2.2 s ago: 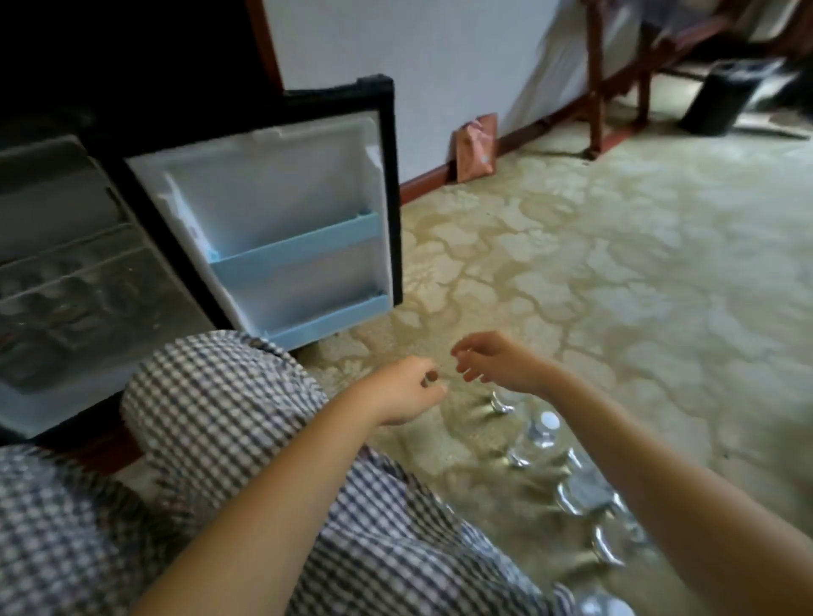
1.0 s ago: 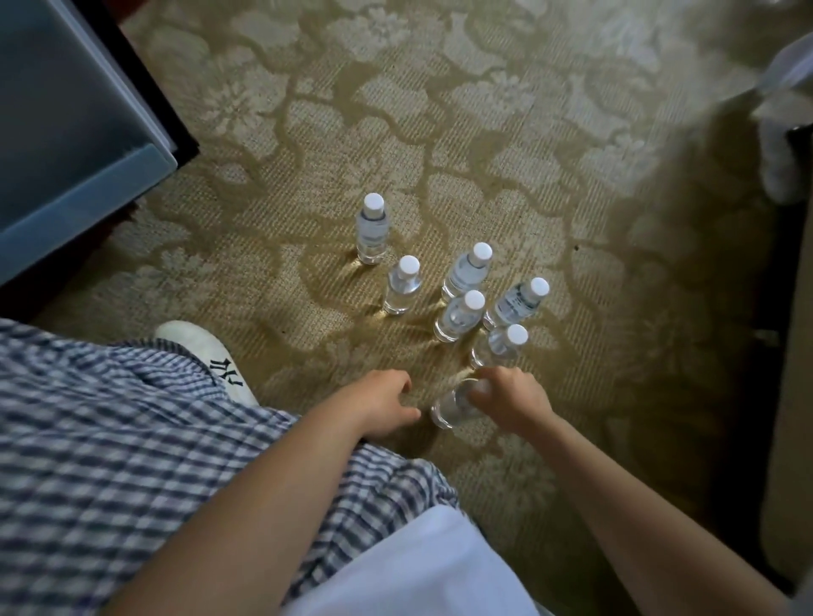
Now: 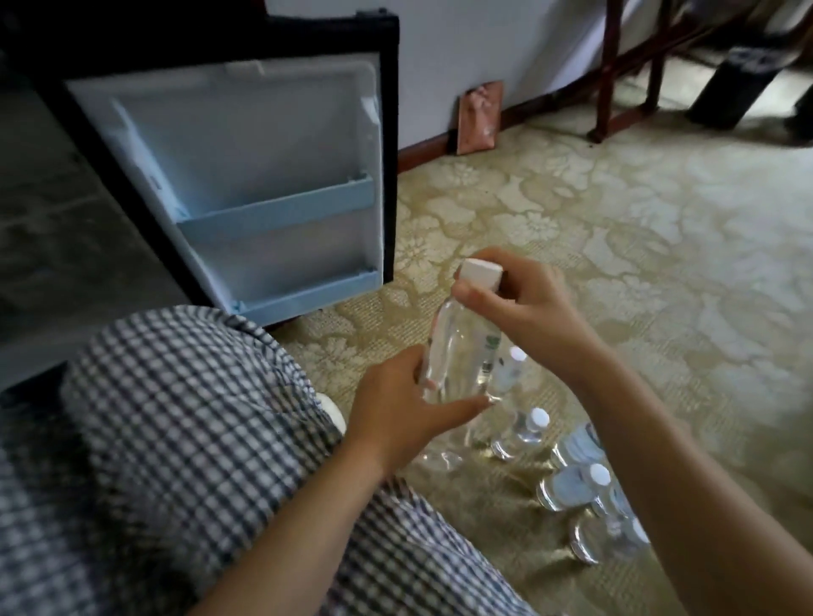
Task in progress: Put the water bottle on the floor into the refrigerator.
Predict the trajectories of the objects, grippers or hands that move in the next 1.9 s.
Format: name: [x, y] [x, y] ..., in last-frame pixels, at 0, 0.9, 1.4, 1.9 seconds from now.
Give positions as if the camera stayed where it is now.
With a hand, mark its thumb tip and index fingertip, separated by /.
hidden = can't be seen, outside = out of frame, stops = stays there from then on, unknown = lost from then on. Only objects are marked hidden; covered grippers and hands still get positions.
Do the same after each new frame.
clear water bottle with white cap: [457, 365] outside outside outside
left hand: [496, 401]/[465, 383] [33, 252]/[47, 257] outside [24, 268]/[22, 259]
right hand: [452, 289]/[461, 297] outside outside outside

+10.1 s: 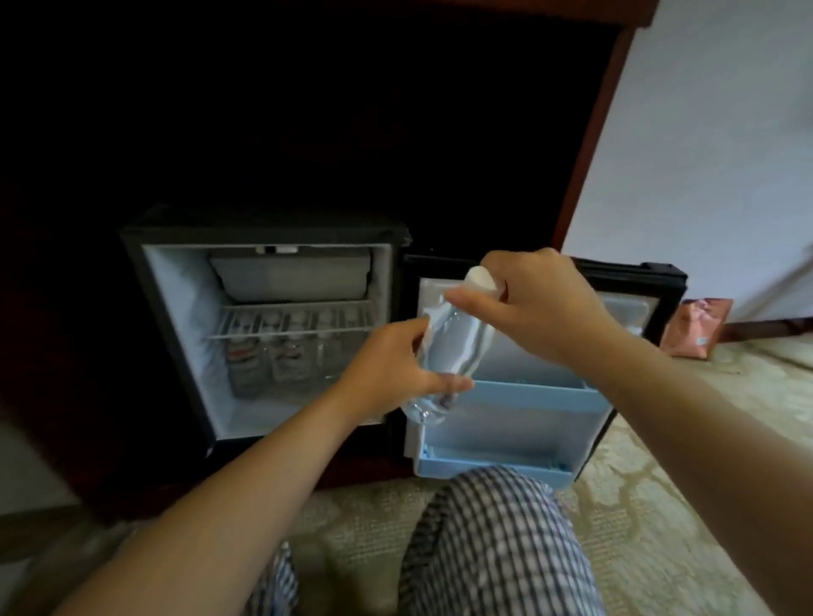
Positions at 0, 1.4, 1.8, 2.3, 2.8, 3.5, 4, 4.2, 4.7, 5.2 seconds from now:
clear water bottle with white cap: [450, 347] [325, 383] [328, 376] [332, 369] [344, 352] [344, 343] [344, 343] [344, 343] hidden hidden
left hand: [477, 382]/[456, 355] [325, 390]/[318, 389] [323, 389]/[327, 382] [324, 379]/[335, 387] [342, 368]/[351, 368] [330, 373]/[328, 385] [345, 365]/[332, 370] [381, 359]/[370, 371] [633, 552]/[612, 550] outside
right hand: [451, 288]/[501, 295] [318, 360]/[331, 358] [326, 358]/[338, 357] [326, 374]/[345, 355] [349, 360]/[346, 369] [345, 360]/[338, 365] [362, 336]/[349, 338] [406, 337]/[397, 344] [656, 516]/[636, 517] outside

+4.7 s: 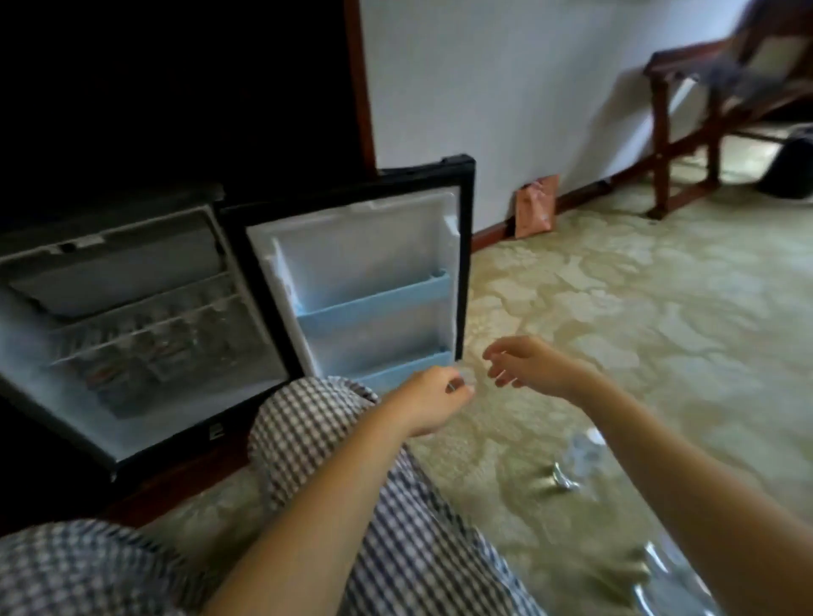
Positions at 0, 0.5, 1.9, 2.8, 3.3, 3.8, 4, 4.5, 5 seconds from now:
clear water bottle with white cap: hidden [696, 600] [632, 513] [398, 296] [155, 286] [74, 312] [56, 328] [24, 315] [37, 302]
left hand: [468, 383]/[461, 390] [638, 544]/[622, 553] [661, 570]/[630, 535] [433, 311]/[429, 312] [217, 303]/[202, 296] [116, 318]/[108, 310] [103, 335]/[91, 321] [45, 341]/[25, 327] [52, 330]/[37, 322]
right hand: [487, 354]/[476, 361] [673, 541]/[663, 543] [634, 472]/[654, 478] [378, 257]/[382, 232] [122, 268]/[137, 229] [51, 306]/[68, 268] [36, 331]/[39, 291] [3, 316]/[10, 282] [15, 296]/[32, 268]

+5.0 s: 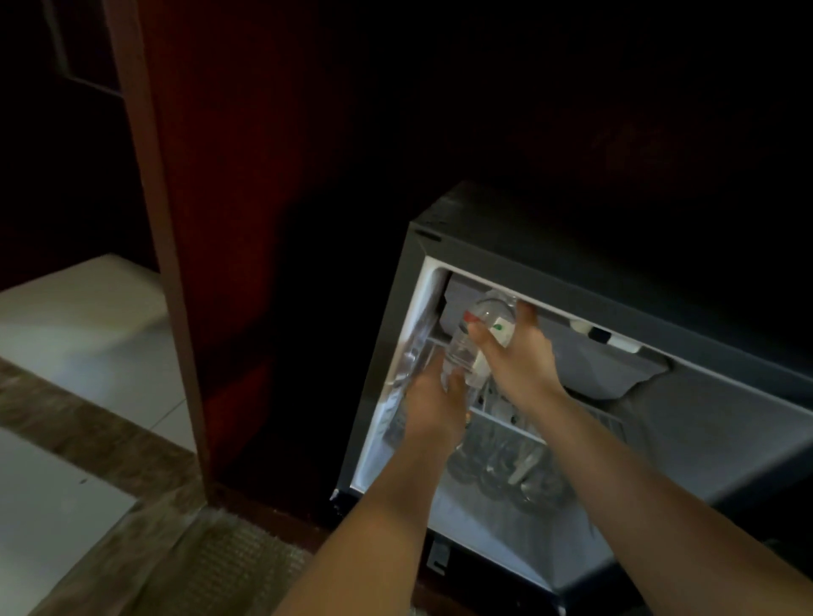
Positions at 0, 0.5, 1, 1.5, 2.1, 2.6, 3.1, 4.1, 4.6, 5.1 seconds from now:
clear water bottle with white cap: [480, 338] [458, 324] stops
left hand: [455, 367]/[443, 339] [442, 368]/[430, 332] [451, 383]/[456, 384] [625, 584]/[604, 597] unknown
right hand: [470, 317]/[498, 294] [452, 300]/[479, 287] [475, 363]/[489, 346] [680, 528]/[681, 567] unknown

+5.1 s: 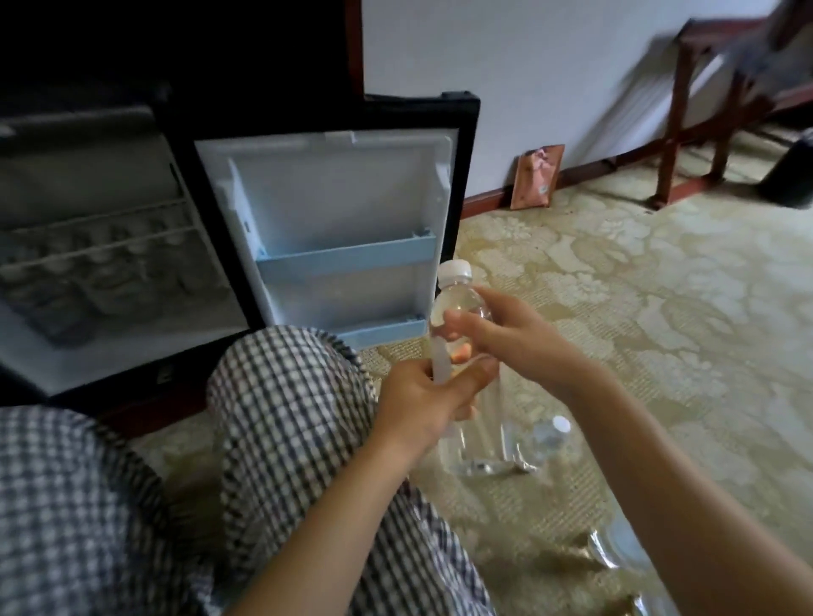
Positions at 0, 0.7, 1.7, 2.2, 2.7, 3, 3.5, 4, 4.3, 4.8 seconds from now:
clear water bottle with white cap: [466, 371] outside outside outside outside outside outside outside stops
left hand: [492, 364]/[488, 383] [139, 239]/[127, 243] outside outside [3, 219]/outside outside [2, 229]/outside outside/[5, 224] [35, 252]/[45, 262] [102, 231]/[117, 255]
right hand: [447, 317]/[436, 313] [23, 185]/[40, 161] outside outside outside [3, 219]/outside [32, 233]/[13, 175] [32, 231]/[33, 224] [30, 222]/[36, 235] [145, 216]/[147, 222]

